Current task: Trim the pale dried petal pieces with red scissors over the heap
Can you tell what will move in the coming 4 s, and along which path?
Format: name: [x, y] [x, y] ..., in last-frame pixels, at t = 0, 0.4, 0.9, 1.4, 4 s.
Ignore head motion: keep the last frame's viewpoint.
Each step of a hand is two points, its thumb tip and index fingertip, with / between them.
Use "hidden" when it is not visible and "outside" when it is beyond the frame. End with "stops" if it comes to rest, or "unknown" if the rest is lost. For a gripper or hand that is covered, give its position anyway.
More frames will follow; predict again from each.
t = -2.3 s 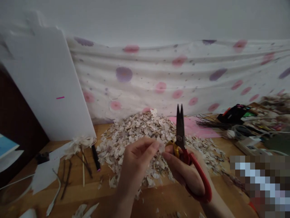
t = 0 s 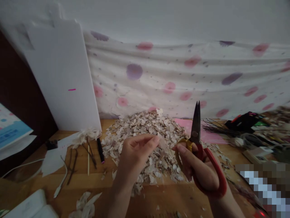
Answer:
red and yellow scissors: [197, 147] [193, 149] [196, 151] [213, 145] [255, 173]
pale dried petal piece: [163, 142] [169, 147] [167, 144] [142, 152] hidden
left hand: [159, 136]/[162, 140] [167, 141]/[170, 143] [165, 138]/[170, 145] [140, 148]/[141, 155] [163, 156]/[161, 147]
right hand: [177, 146]/[173, 153] [170, 150]/[171, 158] [178, 154]/[182, 171] [200, 155]/[204, 157] [250, 175]/[258, 185]

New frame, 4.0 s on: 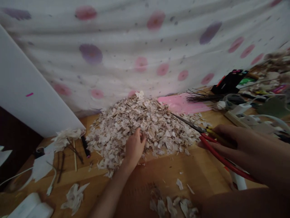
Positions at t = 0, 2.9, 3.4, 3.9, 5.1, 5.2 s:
red and yellow scissors: [209, 135] hidden hidden [199, 133] [206, 110] [186, 109]
left hand: [143, 138]/[141, 129] [124, 132]/[126, 128] [141, 144]/[146, 145] [149, 148]/[154, 147] [118, 109]/[118, 111] [113, 110]/[113, 112]

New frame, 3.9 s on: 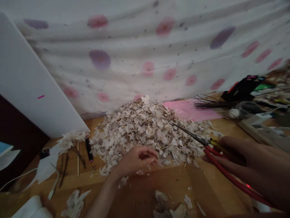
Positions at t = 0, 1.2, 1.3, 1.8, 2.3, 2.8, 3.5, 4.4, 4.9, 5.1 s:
red and yellow scissors: [212, 147] [224, 124] [201, 121] [152, 129] [157, 126] [169, 121] [138, 140] [133, 144] [130, 143] [130, 142]
pale dried petal piece: hidden [127, 120] [123, 121] [123, 126] [133, 131] [137, 118] [96, 115] [112, 121] [115, 119] [116, 119]
left hand: [155, 158]/[159, 157] [125, 116]/[124, 118] [120, 117]/[120, 119] [119, 120]/[120, 122] [130, 126]/[133, 127] [131, 124]/[127, 120] [95, 120]/[98, 123] [108, 123]/[108, 131] [114, 120]/[113, 129] [114, 120]/[113, 129]
right hand: [207, 157]/[220, 161] [190, 129]/[209, 133] [168, 129]/[183, 128] [129, 135]/[151, 132] [133, 135]/[154, 133] [139, 124]/[162, 131] [121, 153]/[137, 141] [111, 168]/[139, 149] [110, 163]/[135, 151] [110, 162]/[137, 151]

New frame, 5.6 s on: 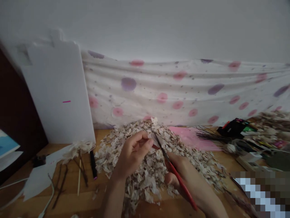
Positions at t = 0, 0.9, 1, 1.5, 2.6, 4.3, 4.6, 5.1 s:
red and yellow scissors: [169, 161] [171, 164] [171, 165] [173, 165] [172, 160] hidden [199, 154] [194, 151]
pale dried petal piece: [155, 139] [151, 143] [150, 143] [151, 145] [156, 141] [153, 136] [167, 149] [173, 152]
left hand: [154, 139]/[152, 146] [152, 144]/[152, 149] [152, 144]/[151, 150] [151, 145]/[150, 151] [156, 141]/[160, 145] [153, 136]/[156, 141] [167, 147]/[170, 150] [172, 151]/[174, 150]
right hand: [165, 178]/[168, 172] [162, 187]/[176, 173] [160, 184]/[176, 172] [167, 175]/[179, 174] [179, 183]/[165, 167] unknown

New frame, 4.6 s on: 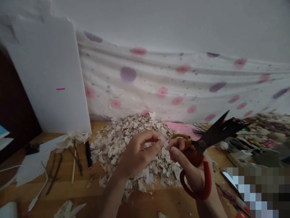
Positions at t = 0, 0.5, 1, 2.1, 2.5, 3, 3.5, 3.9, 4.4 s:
red and yellow scissors: [198, 150] [192, 146] [174, 151] [168, 160] [171, 158] [166, 157] stops
pale dried petal piece: [165, 142] [171, 146] [153, 130] [154, 138] [152, 137] [156, 132] [156, 133] stops
left hand: [164, 141]/[167, 144] [170, 145]/[172, 144] [154, 132]/[152, 136] [156, 139]/[153, 141] [152, 135]/[149, 138] [155, 128]/[154, 135] [156, 129]/[155, 135] [156, 130]/[156, 135] [155, 130]/[153, 135]
right hand: [170, 146]/[180, 152] [175, 149]/[179, 153] [175, 167]/[160, 154] [164, 180]/[165, 165] [159, 172]/[165, 164] [171, 183]/[159, 161] [164, 175]/[164, 162] [163, 174]/[163, 162] [162, 175]/[167, 165]

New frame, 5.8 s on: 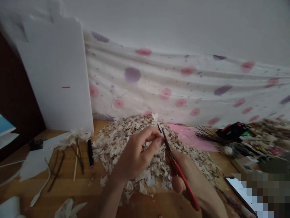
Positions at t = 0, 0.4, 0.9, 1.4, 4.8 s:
red and yellow scissors: [173, 160] [171, 160] [209, 149] [200, 146] [226, 174]
pale dried petal piece: [162, 139] [160, 137] [169, 143] [172, 143] hidden
left hand: [162, 138]/[162, 143] [160, 138]/[160, 142] [167, 139]/[169, 143] [171, 143]/[177, 138] [149, 159]/[150, 159]
right hand: [175, 177]/[170, 167] [174, 182]/[172, 169] [174, 148]/[189, 157] [176, 149]/[189, 156] [229, 185]/[234, 192]

